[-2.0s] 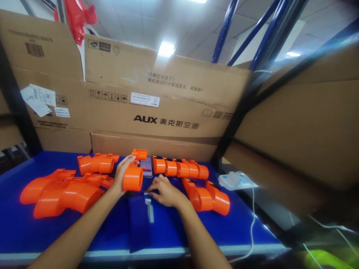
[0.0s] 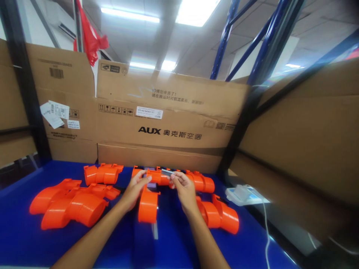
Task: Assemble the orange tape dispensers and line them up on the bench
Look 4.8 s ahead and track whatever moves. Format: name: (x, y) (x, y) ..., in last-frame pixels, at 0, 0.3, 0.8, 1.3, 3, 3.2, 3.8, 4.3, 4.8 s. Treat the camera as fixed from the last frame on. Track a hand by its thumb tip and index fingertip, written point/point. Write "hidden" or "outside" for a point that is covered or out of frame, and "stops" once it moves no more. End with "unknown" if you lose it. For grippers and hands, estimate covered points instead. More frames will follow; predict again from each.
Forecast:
orange tape dispenser body: (149, 200) (151, 202) (152, 203) (151, 204) (152, 205) (146, 199) (144, 196) (142, 193) (154, 205)
silver metal blade: (167, 173) (168, 173) (169, 174) (167, 173) (157, 173) (154, 168) (150, 166) (148, 164) (153, 172)
black plastic blade guard: hidden hidden hidden hidden hidden hidden hidden (155, 194) (161, 175)
right hand: (171, 175)/(171, 173) (173, 175)/(172, 173) (173, 174)/(173, 173) (172, 175)/(170, 174) (167, 179)/(164, 174) (167, 179)/(163, 172) (153, 197)/(147, 197) (157, 195)/(153, 188) (167, 181)/(165, 172)

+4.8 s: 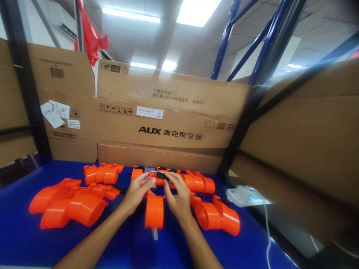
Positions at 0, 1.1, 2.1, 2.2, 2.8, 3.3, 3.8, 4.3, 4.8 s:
orange tape dispenser body: (154, 205) (149, 204) (149, 205) (149, 205) (149, 206) (149, 211) (151, 212) (152, 213) (151, 215)
black plastic blade guard: (162, 176) (151, 173) (151, 174) (151, 173) (151, 174) (154, 178) (155, 178) (155, 179) (157, 180)
small blue plastic piece: hidden hidden hidden hidden (172, 196) (166, 179) (167, 179) (165, 182) (167, 184)
left hand: (154, 178)/(154, 171) (154, 179)/(152, 173) (153, 180)/(151, 173) (154, 180)/(151, 173) (154, 180)/(151, 173) (157, 183)/(154, 174) stops
right hand: (167, 181)/(165, 172) (174, 186)/(172, 188) (170, 200)/(171, 200) (170, 199)/(171, 199) (171, 199)/(170, 198) (169, 181)/(168, 176) (166, 182)/(169, 176) (165, 185)/(167, 189) (167, 188)/(170, 192)

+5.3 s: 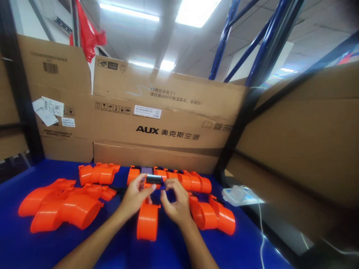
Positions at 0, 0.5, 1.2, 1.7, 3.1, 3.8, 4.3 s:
orange tape dispenser body: (148, 215) (148, 214) (149, 218) (155, 227) (132, 186) (141, 185) (142, 192)
small blue plastic piece: (163, 185) (162, 184) (161, 181) (162, 191) (120, 163) (124, 163) (127, 165)
left hand: (156, 184)/(153, 177) (154, 182)/(152, 175) (157, 184)/(155, 173) (164, 196)/(164, 180) (121, 162)/(133, 161) (125, 162)/(134, 162) (128, 164)/(140, 164)
right hand: (164, 189)/(167, 193) (163, 187)/(163, 186) (170, 182)/(167, 172) (165, 182)/(161, 177) (170, 196)/(170, 195) (143, 211)/(148, 213) (150, 198)/(155, 205)

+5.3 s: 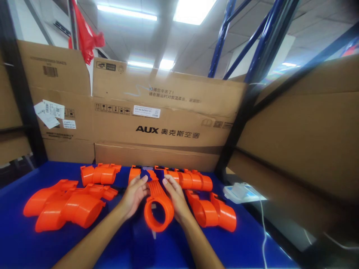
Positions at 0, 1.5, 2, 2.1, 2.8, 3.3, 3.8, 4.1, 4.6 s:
orange tape dispenser body: (158, 205) (144, 176) (143, 178) (143, 179) (159, 183) (155, 182) (123, 163) (125, 166) (123, 173)
black plastic blade guard: hidden hidden hidden hidden hidden (165, 158) (128, 153) (130, 159) (129, 161)
blue plastic side plate: (160, 178) (159, 185) (157, 186) (158, 186) (168, 177) (169, 172) (131, 158) (132, 162) hidden
left hand: (148, 177)/(150, 175) (148, 178)/(147, 165) (150, 178)/(145, 168) (150, 178)/(145, 169) (153, 186)/(150, 166) (156, 187)/(153, 168) (124, 159)/(124, 153) (129, 163)/(125, 160) (128, 164)/(124, 166)
right hand: (164, 180)/(162, 177) (157, 193)/(162, 173) (155, 193)/(160, 173) (155, 193)/(160, 173) (167, 184)/(168, 170) (174, 178)/(163, 170) (178, 177)/(161, 178) stops

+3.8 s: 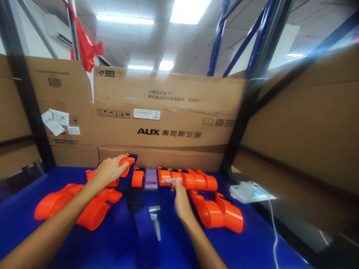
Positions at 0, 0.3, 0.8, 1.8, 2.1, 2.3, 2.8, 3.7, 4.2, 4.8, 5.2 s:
orange tape dispenser body: (125, 166) (128, 169) (126, 175) stops
orange tape dispenser body: (113, 182) hidden hidden (113, 161) (143, 182) (160, 203) (159, 199) (139, 198) (151, 211) (150, 213) (152, 209)
black plastic blade guard: (130, 155) (132, 162) (131, 164) (128, 168) stops
silver metal blade: (154, 208) (154, 208) (154, 208) (154, 208) (154, 208) hidden hidden (157, 196) (168, 178) (166, 179) (165, 177)
left hand: (126, 162)/(126, 156) (132, 165)/(128, 163) (132, 167)/(127, 169) (117, 167)/(123, 151) (142, 196)/(156, 172) (157, 222)/(177, 199) (157, 181)/(159, 167) (142, 174)/(142, 173) (152, 182)/(151, 174) (154, 184)/(154, 176) (152, 181)/(151, 174)
right hand: (180, 178)/(163, 180) (181, 177)/(165, 179) (180, 177)/(165, 180) (179, 177)/(165, 183) (169, 178)/(162, 177) (171, 176)/(167, 179) (174, 174)/(174, 179) (162, 197)/(161, 198) (174, 177)/(172, 181) (171, 179)/(169, 182) (174, 177)/(171, 176)

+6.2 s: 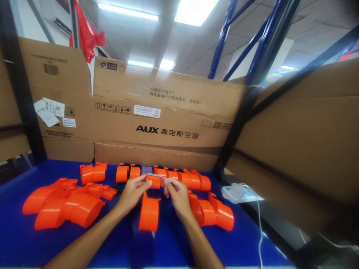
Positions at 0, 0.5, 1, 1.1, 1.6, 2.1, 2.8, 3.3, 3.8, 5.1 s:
orange tape dispenser body: (150, 208) (141, 198) (133, 188) (135, 190) (140, 196) (148, 204) (146, 209) (144, 206) (143, 207) (145, 209)
silver metal blade: (154, 176) (146, 168) (139, 161) (140, 163) (146, 167) (150, 172) (152, 175) (148, 172) (150, 173) (150, 175)
black plastic blade guard: hidden hidden (149, 196) (150, 197) (156, 189) (162, 176) (152, 179) (149, 176) (150, 176) (151, 178)
right hand: (165, 179)/(163, 185) (156, 191)/(148, 184) (149, 200)/(144, 194) (148, 200)/(145, 195) (155, 192)/(154, 189) (165, 181)/(166, 173) (159, 185)/(157, 172) (169, 192)/(168, 189) (162, 200)/(162, 194) (159, 185)/(160, 186)

